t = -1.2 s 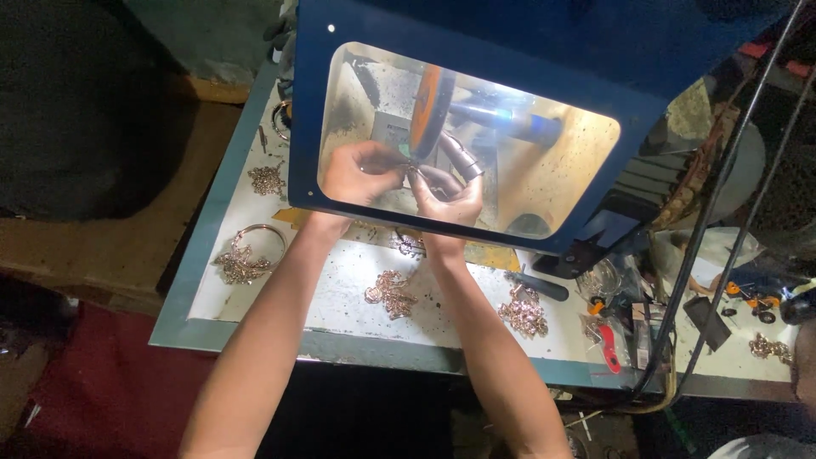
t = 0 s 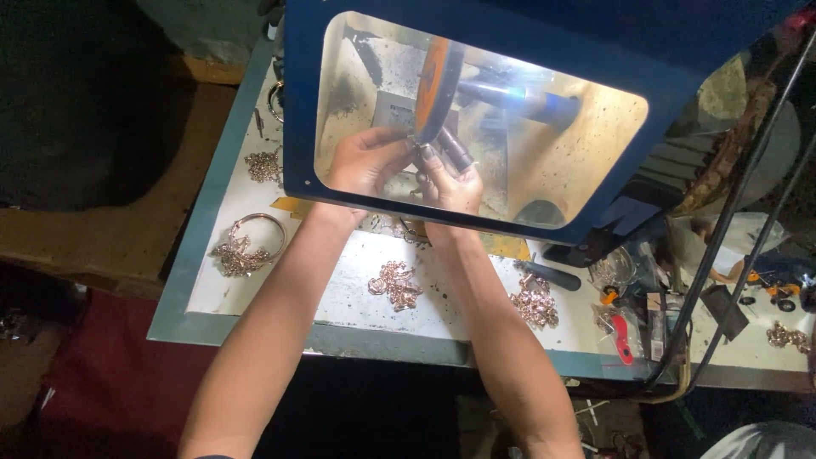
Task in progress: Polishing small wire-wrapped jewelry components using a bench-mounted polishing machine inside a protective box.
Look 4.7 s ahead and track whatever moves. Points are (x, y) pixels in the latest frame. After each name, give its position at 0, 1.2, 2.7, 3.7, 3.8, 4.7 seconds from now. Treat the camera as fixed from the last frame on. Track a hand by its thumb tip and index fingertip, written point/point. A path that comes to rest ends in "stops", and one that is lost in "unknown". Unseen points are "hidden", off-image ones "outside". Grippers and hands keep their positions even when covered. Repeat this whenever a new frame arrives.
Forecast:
left hand: (422, 142)/(412, 125) (409, 151)/(404, 139) (421, 151)/(412, 140) (410, 137)/(411, 132) (408, 143)/(409, 135) (423, 149)/(421, 151)
right hand: (419, 146)/(442, 129) (432, 151)/(481, 126) (422, 153)/(455, 130) (418, 146)/(435, 124) (416, 145)/(435, 122) (397, 160)/(411, 148)

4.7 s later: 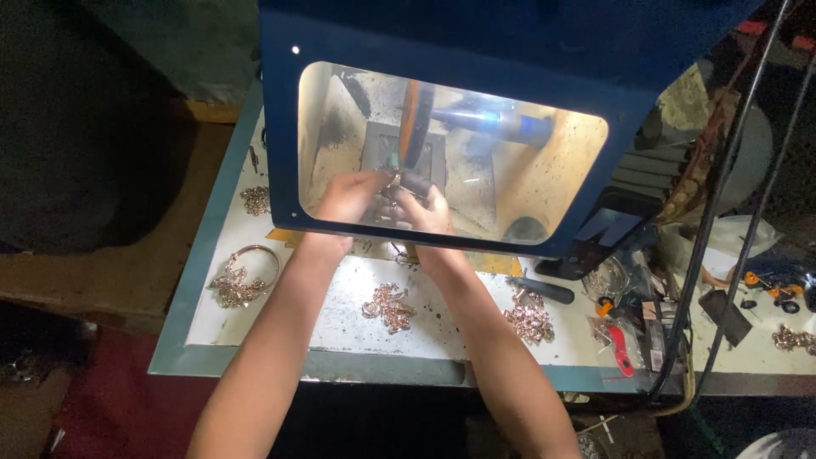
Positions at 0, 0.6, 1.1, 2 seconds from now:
left hand: (405, 176)/(404, 177) (390, 157)/(382, 158) (392, 164)/(386, 152) (389, 159)/(385, 151)
right hand: (382, 187)/(398, 174) (402, 178)/(403, 180) stops

